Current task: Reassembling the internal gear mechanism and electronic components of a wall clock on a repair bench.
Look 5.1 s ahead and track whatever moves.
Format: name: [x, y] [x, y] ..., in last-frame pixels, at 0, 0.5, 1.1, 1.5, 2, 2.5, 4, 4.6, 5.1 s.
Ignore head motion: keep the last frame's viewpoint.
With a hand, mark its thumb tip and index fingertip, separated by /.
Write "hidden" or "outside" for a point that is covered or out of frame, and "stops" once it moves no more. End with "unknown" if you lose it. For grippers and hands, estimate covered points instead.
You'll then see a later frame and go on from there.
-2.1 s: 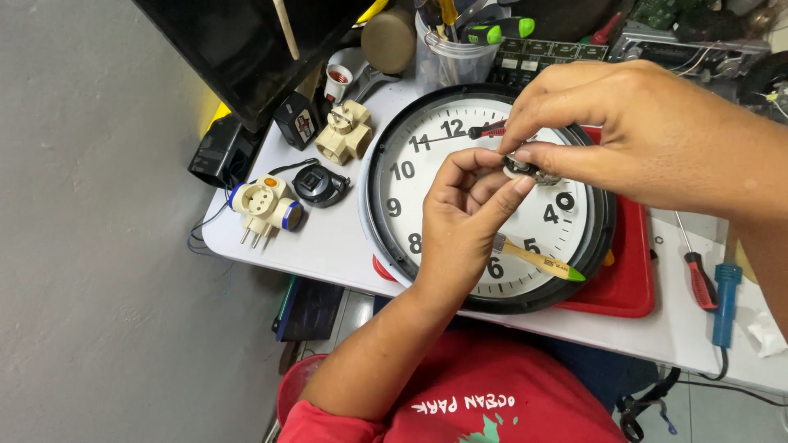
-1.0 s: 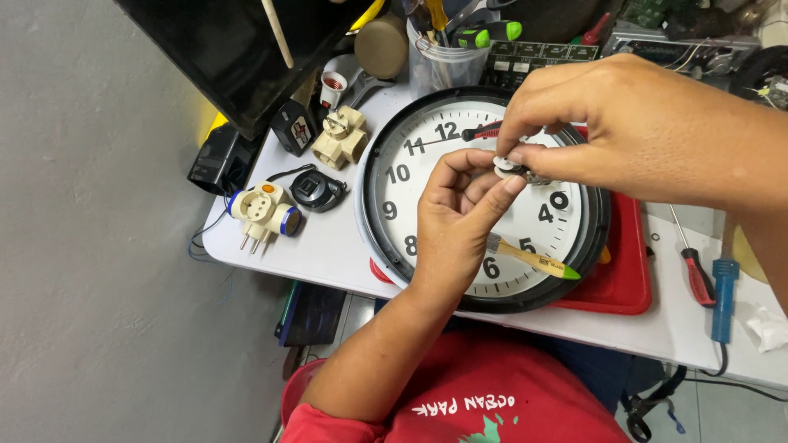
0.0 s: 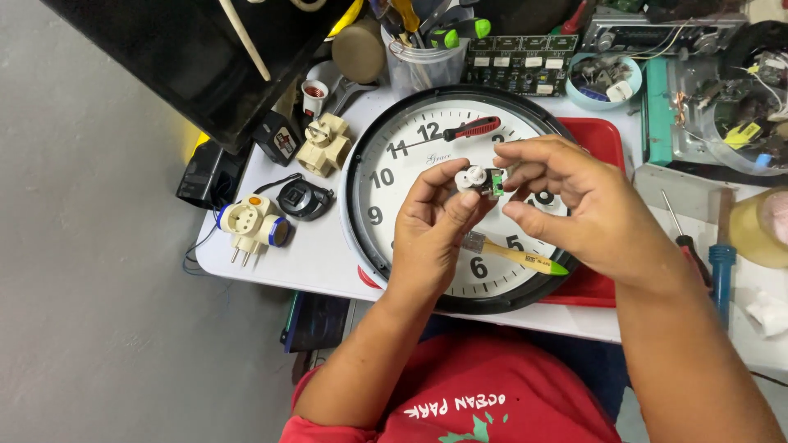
clock gear assembly with green circuit board: [481, 181] [482, 176] [481, 173] [481, 173] [481, 166] [486, 163] [469, 167] [468, 148] [483, 147]
small white gear with metal pin: hidden hidden hidden hidden hidden [462, 216] [397, 204] [360, 203] [389, 194]
tiny translucent gear: hidden hidden hidden hidden hidden [451, 213] [388, 207] [351, 206] [381, 197]
white plastic gear wheel: [474, 176] [475, 170] [475, 168] [477, 168] [477, 161] [482, 157] [462, 161] [462, 145] [477, 144]
left hand: [472, 197]/[464, 164] [475, 197]/[467, 163] [464, 187]/[467, 164] [462, 185]/[468, 164] [443, 179]/[464, 164] [408, 174]/[470, 162] [329, 182]/[388, 157] [289, 185]/[348, 156] [322, 169]/[381, 150]
right hand: [508, 211]/[498, 152] [497, 199]/[484, 166] [500, 189]/[485, 163] [502, 188]/[487, 163] [494, 184]/[484, 159] [503, 178]/[491, 155] [479, 180]/[474, 159] [478, 165]/[474, 145] [494, 160]/[490, 139]

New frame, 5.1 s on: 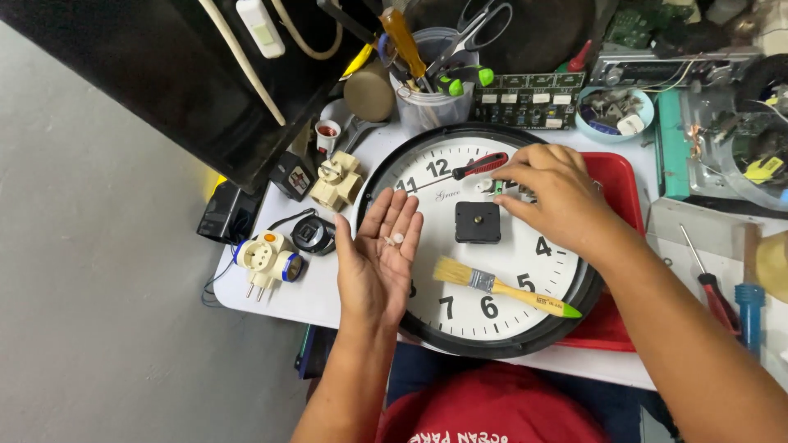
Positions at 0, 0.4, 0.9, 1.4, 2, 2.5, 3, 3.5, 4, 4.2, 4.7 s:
small white gear with metal pin: [398, 237] [406, 233] [424, 238] [435, 247] [521, 195] [538, 187] [565, 187] [574, 197] [563, 192] [575, 197] [580, 214]
tiny translucent gear: [390, 241] [397, 234] [415, 242] [405, 244] [393, 248] hidden hidden hidden hidden hidden [420, 226]
left hand: [332, 217]/[390, 193] [338, 209]/[402, 187] [356, 213]/[421, 191] [368, 221]/[442, 194] [341, 227]/[387, 206] [371, 218]/[402, 205] [384, 190]/[399, 183] [393, 214]/[394, 195] [416, 221]/[421, 204] [422, 197]/[422, 184] [361, 249]/[360, 273]
right hand: [503, 201]/[499, 179] [504, 203]/[499, 180] [482, 233]/[476, 209] [440, 253]/[433, 240] [528, 199]/[524, 190] [547, 189]/[541, 180] [572, 193]/[569, 181] [583, 199]/[583, 191] [571, 190]/[564, 186] [585, 192]/[576, 190] [594, 218]/[582, 209]

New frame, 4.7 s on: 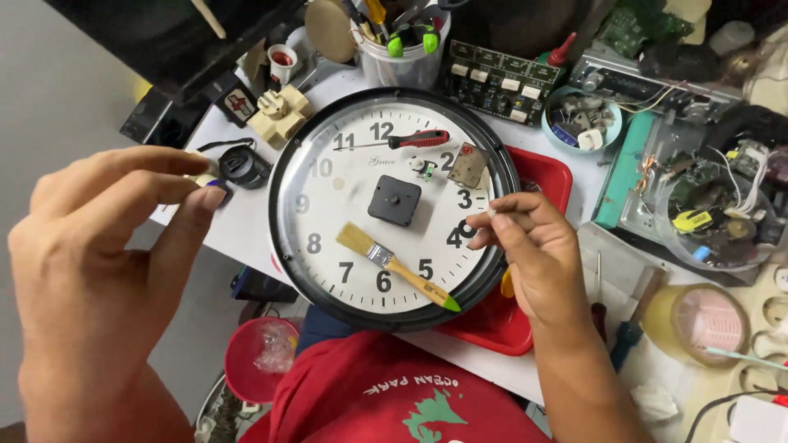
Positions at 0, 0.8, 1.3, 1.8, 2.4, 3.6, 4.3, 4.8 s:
clock gear assembly with green circuit board: [422, 167] [422, 167] [431, 169] [409, 150] [405, 133] [373, 118] [388, 140] [367, 171]
small white gear with metal pin: [491, 212] [501, 201] [487, 204] [472, 200] [440, 196] [411, 180] [398, 185] [396, 187]
white plastic gear wheel: [417, 164] [417, 164] [409, 156] [400, 146] [395, 129] hidden [362, 126] [365, 126]
left hand: [214, 180]/[203, 204] [379, 166]/[380, 161] [426, 161]/[426, 160] [407, 144]/[407, 145] [399, 117]/[402, 124] [354, 94]/[367, 103] [366, 120]/[372, 122] [367, 118]/[373, 121]
right hand: [501, 219]/[495, 207] [503, 207]/[504, 198] [487, 215]/[489, 201] [476, 208]/[476, 198] [441, 206]/[444, 191] [419, 184]/[416, 179] [407, 187]/[405, 186] [408, 192]/[402, 187]

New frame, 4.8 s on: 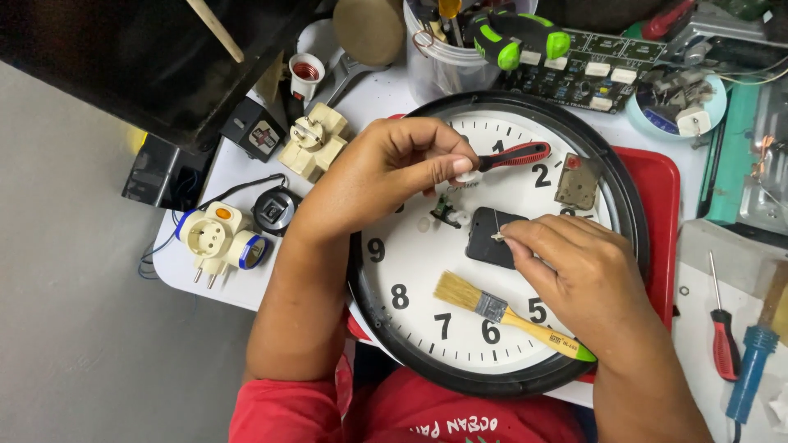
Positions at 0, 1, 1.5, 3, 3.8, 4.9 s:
clock gear assembly with green circuit board: [448, 214] [448, 214] [448, 214] [448, 214] [461, 208] [466, 208]
white plastic gear wheel: [467, 176] [460, 169] [463, 168] [436, 155] stops
left hand: [467, 165]/[471, 165] [462, 160]/[465, 164] [464, 159]/[466, 160] [441, 139]/[444, 148] [445, 143]/[447, 154] [444, 145]/[446, 154]
right hand: [513, 240]/[506, 235] [515, 246]/[508, 234] [522, 242]/[515, 232] [475, 227]/[468, 212] [470, 213]/[472, 211] [464, 222]/[468, 199]

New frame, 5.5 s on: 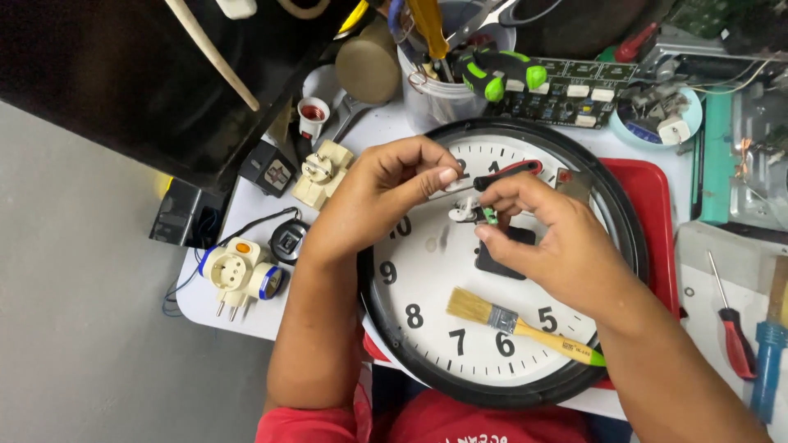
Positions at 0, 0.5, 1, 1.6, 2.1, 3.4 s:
clock gear assembly with green circuit board: [474, 214] [482, 218] [480, 216] [485, 207] [502, 193] [495, 187]
white plastic gear wheel: [454, 183] [469, 190] [471, 196] [472, 191] [494, 187] [489, 180]
left hand: [454, 170]/[458, 174] [466, 177]/[469, 182] [473, 183]/[472, 188] [465, 173]/[471, 190] [491, 211]/[489, 186] [485, 194]/[480, 180]
right hand: [483, 231]/[481, 200] [490, 234]/[491, 206] [486, 233]/[493, 203] [492, 227]/[502, 194] [511, 207]/[514, 178] [506, 199]/[504, 185]

